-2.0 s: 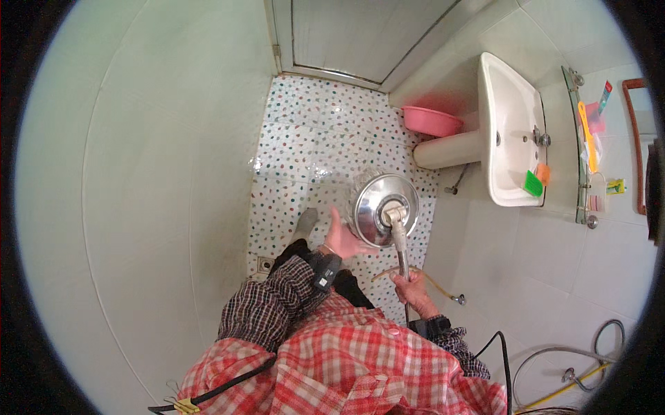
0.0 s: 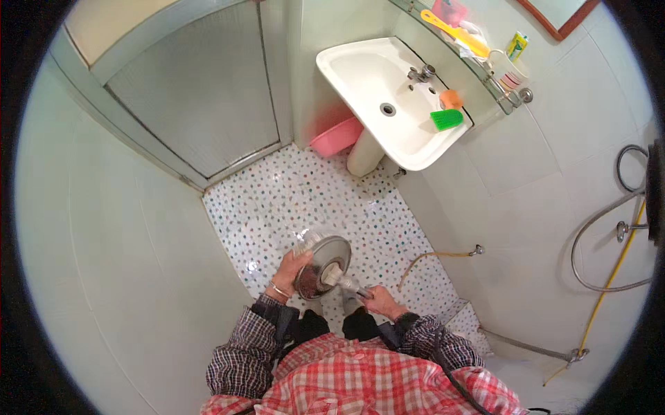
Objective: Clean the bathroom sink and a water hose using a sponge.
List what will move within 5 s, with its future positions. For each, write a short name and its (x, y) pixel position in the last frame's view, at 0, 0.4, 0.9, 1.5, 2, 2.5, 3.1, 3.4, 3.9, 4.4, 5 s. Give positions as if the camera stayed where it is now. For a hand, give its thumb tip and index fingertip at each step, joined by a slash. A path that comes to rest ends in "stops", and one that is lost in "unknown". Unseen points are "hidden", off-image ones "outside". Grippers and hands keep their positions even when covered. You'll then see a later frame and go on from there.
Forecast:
spin mop with round metal head: (324, 268) (334, 262) (357, 262) (362, 255) (356, 263) (357, 272) (357, 277) (369, 279) (355, 289) (365, 280) (379, 228)
left hand: (309, 252)/(315, 251) (319, 252)/(329, 239) (357, 270)/(364, 256) (346, 244)/(345, 244) (355, 250)/(356, 245) (354, 253)/(352, 257) (355, 260)/(354, 260) (363, 268)/(358, 262) (356, 270)/(349, 263) (370, 253)/(367, 248) (359, 203)/(376, 211)
right hand: (364, 298)/(369, 299) (358, 298)/(355, 285) (359, 267)/(352, 243) (407, 220)/(370, 222) (365, 248)/(355, 243) (358, 247)/(364, 264) (364, 248)/(358, 260) (380, 243)/(360, 254) (347, 251)/(329, 251) (345, 264)/(340, 261) (396, 225)/(394, 223)

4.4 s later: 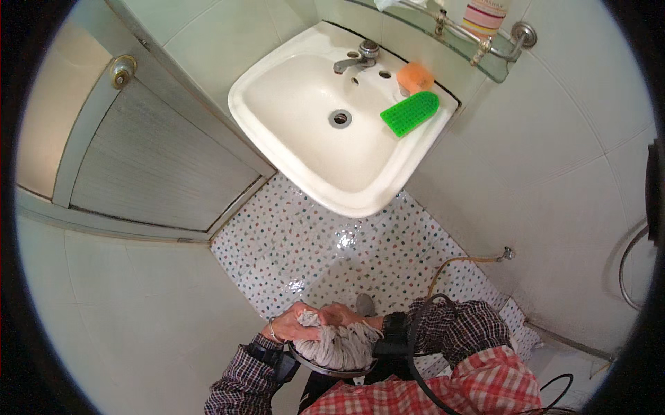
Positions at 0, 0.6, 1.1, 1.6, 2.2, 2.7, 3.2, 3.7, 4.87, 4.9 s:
spin mop with round metal head: (337, 351) (345, 291) (279, 255) (260, 219) (268, 204) (272, 201) (275, 200) (277, 201) (267, 201) (272, 203)
orange sponge: (415, 77) (415, 77) (415, 77) (415, 77) (413, 79) (437, 94) (421, 86) stops
left hand: (322, 336)/(322, 328) (309, 272)/(335, 274) (278, 281)/(274, 265) (253, 240)/(255, 237) (262, 222)/(264, 218) (264, 217)/(268, 212) (268, 212)/(273, 208) (271, 217)/(271, 215) stops
right hand: (322, 327)/(319, 322) (367, 283)/(372, 272) (321, 240)/(330, 225) (423, 86)/(440, 86) (423, 79)/(430, 78) (445, 91)/(452, 91) (429, 85)/(434, 77) (416, 98)/(419, 103) (351, 59)/(354, 58) (353, 59)/(356, 57)

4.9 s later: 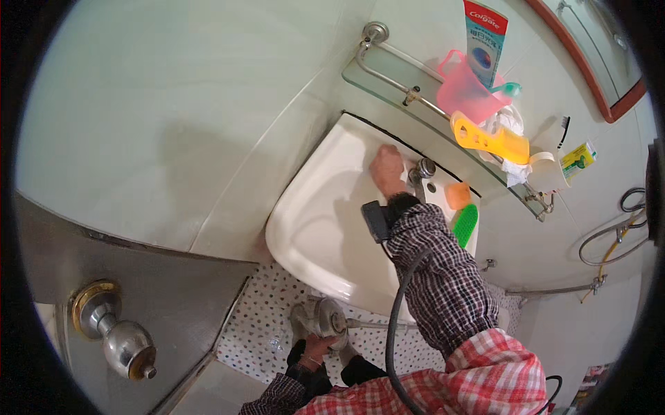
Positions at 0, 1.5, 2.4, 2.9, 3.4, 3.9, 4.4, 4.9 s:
left hand: (338, 339)/(334, 333) (324, 326)/(331, 324) (328, 335)/(330, 331) (320, 329)/(321, 324) (324, 339)/(322, 336) (330, 334)/(325, 336) (332, 333)/(331, 336) (341, 335)/(334, 337)
right hand: (380, 161)/(380, 157) (366, 165)/(366, 161) (323, 181)/(320, 177) (372, 151)/(372, 150) (343, 125)/(342, 122) (328, 137)/(322, 132) (301, 189)/(294, 182) (298, 184)/(293, 177)

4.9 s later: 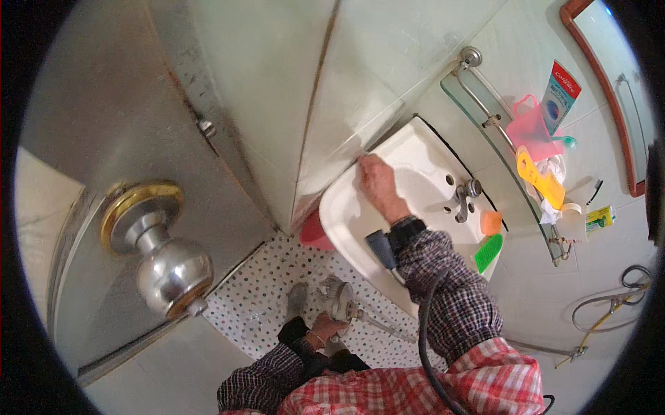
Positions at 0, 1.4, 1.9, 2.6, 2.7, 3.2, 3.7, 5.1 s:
spin mop with round metal head: (342, 305) (353, 310) (346, 313) (362, 314) (359, 314) (369, 321) (364, 322) (353, 318)
small translucent gray scrub pad: hidden (382, 207) (364, 261) hidden hidden hidden hidden (441, 214)
left hand: (347, 325)/(338, 326) (359, 331)/(346, 323) (350, 333)/(340, 328) (367, 331)/(356, 329) (358, 334)/(348, 333) (366, 340)/(362, 334) (363, 342)/(357, 338) (354, 342)/(349, 335)
right hand: (365, 171)/(361, 162) (387, 215)/(383, 211) (371, 264)/(367, 262) (423, 307)/(418, 298) (436, 312)/(432, 304) (452, 280)/(454, 273) (446, 262)/(452, 254) (445, 209)/(442, 212)

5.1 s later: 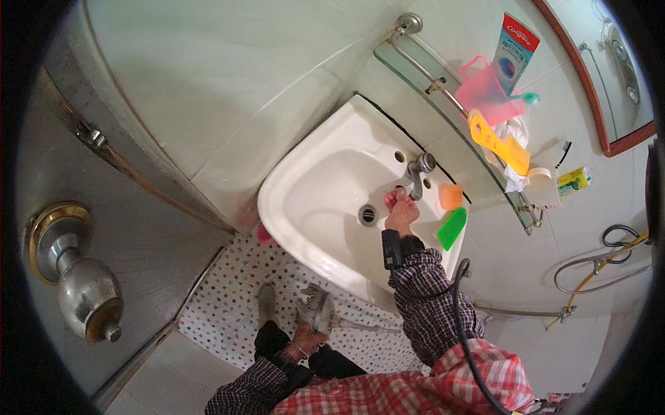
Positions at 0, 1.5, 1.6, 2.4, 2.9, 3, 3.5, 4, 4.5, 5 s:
small translucent gray scrub pad: (396, 194) (413, 221) (405, 208) hidden hidden hidden hidden hidden (394, 205) (310, 193)
left hand: (328, 338)/(322, 331) (317, 340)/(305, 337) (312, 339)/(302, 338) (312, 336)/(308, 334) (314, 334)/(307, 335) (319, 333)/(309, 335) (323, 334)/(310, 334) (326, 339)/(311, 335) (338, 336)/(325, 332) (336, 339)/(322, 334)
right hand: (399, 188)/(397, 192) (414, 212)/(415, 216) (410, 202)/(410, 206) (371, 201)/(375, 200) (342, 250)/(341, 248) (373, 271)/(374, 267) (431, 161)/(434, 161) (434, 173)/(431, 153) (396, 203)/(393, 199) (312, 194)/(308, 192)

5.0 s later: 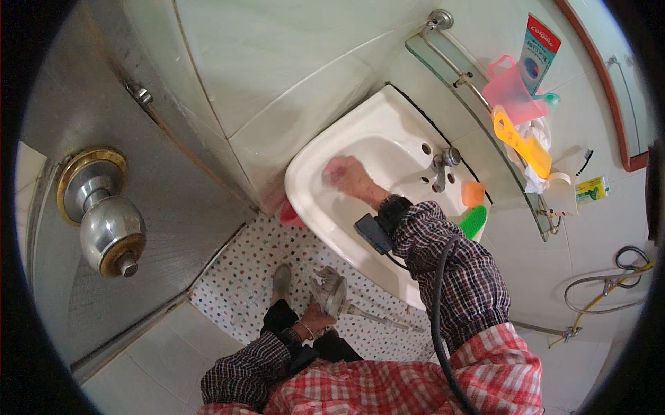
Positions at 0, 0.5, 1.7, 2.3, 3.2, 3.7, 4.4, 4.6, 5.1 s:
spin mop with round metal head: (334, 296) (340, 292) (338, 293) (331, 295) (342, 304) (375, 319) (390, 323) (382, 317) (360, 314)
small translucent gray scrub pad: (330, 174) (401, 206) hidden hidden (393, 132) stops
left hand: (341, 322)/(329, 316) (335, 314)/(324, 312) (337, 311)/(329, 309) (328, 316)/(318, 315) (341, 321)/(336, 317) (370, 340)/(366, 330) (367, 329)/(354, 316) (262, 315)/(245, 289) (65, 151)/(88, 147)
right hand: (332, 176)/(329, 174) (409, 202)/(405, 198) (443, 148)/(450, 155) (392, 130)/(397, 122) (464, 225)/(488, 213) (403, 344)/(411, 328) (409, 341)/(411, 341) (400, 341)/(403, 340) (378, 343)/(381, 342)

